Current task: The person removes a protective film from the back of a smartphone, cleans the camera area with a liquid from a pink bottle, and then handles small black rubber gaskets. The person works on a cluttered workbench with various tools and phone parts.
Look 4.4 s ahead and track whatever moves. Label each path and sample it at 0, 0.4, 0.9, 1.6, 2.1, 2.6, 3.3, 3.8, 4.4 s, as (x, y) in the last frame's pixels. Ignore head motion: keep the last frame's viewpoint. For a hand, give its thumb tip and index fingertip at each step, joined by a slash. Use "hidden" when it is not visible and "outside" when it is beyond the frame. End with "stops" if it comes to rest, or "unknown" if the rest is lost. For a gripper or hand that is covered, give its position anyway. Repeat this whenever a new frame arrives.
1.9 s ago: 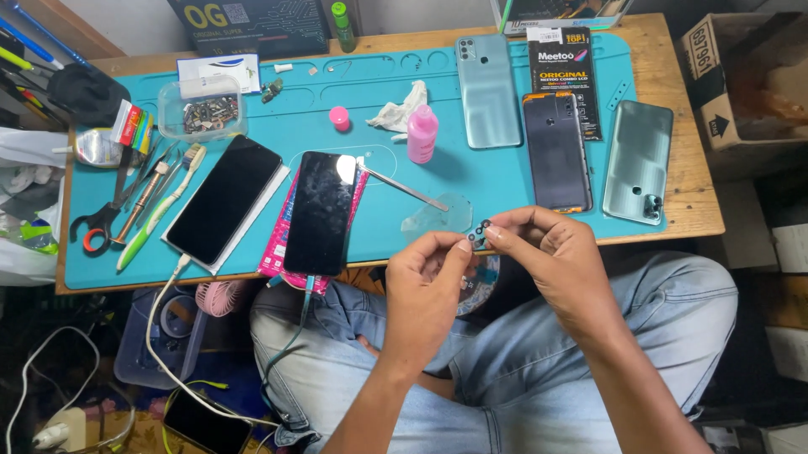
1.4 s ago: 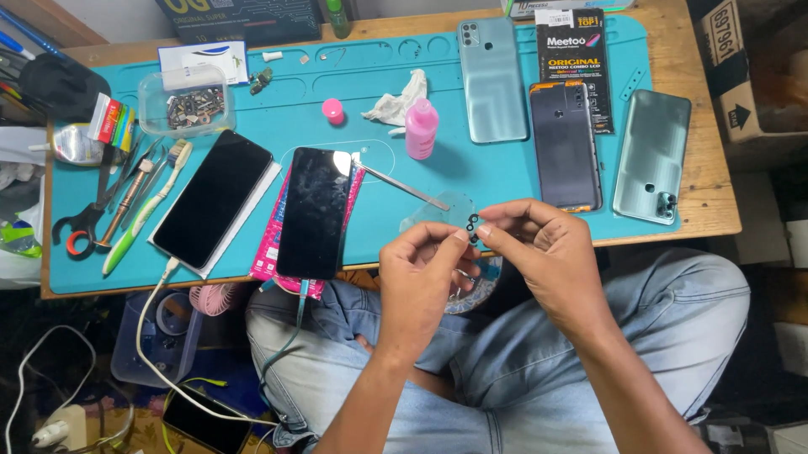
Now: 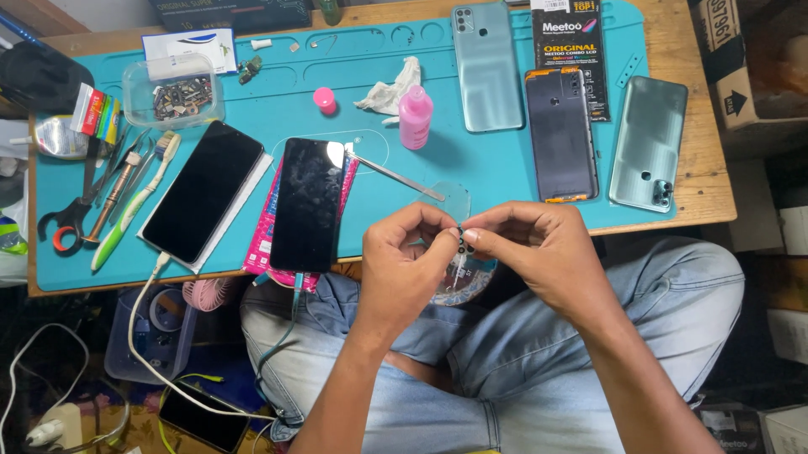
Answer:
small camera lens cover with black rubber rings: (461, 245) (458, 214) (454, 214) (458, 214) (457, 210) (459, 207) (455, 201) (453, 203) (489, 170)
left hand: (451, 238)/(461, 237) (437, 205)/(449, 206) (438, 203)/(448, 203) (445, 207)/(450, 210) (441, 205)/(453, 204) (440, 202)/(453, 201) (443, 207)/(452, 204) (440, 207)/(450, 205) (442, 208)/(440, 185)
right hand: (466, 236)/(466, 227) (461, 205)/(459, 203) (453, 204)/(452, 200) (454, 201)/(455, 201) (454, 198)/(457, 195) (458, 194)/(458, 194) (459, 196)/(459, 193) (457, 197)/(456, 198) (499, 162)/(492, 168)

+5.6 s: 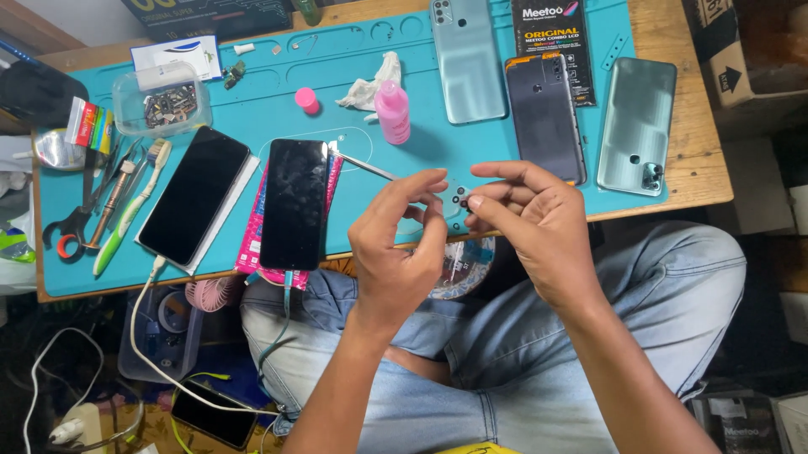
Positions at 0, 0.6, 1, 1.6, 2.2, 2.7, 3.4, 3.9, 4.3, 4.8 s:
small camera lens cover with black rubber rings: (461, 198) (451, 199) (452, 201) (509, 171) (512, 189) (499, 197) (496, 199) (490, 196) (461, 183) (455, 181)
metal tweezers: (383, 174) (383, 174) (383, 174) (383, 174) (383, 174) (390, 181) (383, 175) (392, 203) (385, 193) (387, 205)
clear plastic pry card: (443, 204) (443, 204) (443, 204) (443, 204) (454, 165) (459, 156) stops
left hand: (428, 200)/(445, 172) (422, 203)/(437, 171) (427, 201)/(448, 192) (422, 230)/(412, 192) (454, 194)/(438, 169) (389, 180)/(383, 177) (384, 197)/(366, 172) (391, 219)/(397, 215) (409, 204)/(416, 196) (426, 200)/(429, 206)
right hand: (472, 200)/(474, 172) (469, 199)/(466, 176) (473, 198)/(465, 182) (520, 165)/(515, 167) (523, 188)/(516, 185) (521, 206)/(504, 191) (515, 211)/(501, 192) (496, 198)/(497, 188) (465, 190)/(468, 175) (453, 191)/(459, 167)

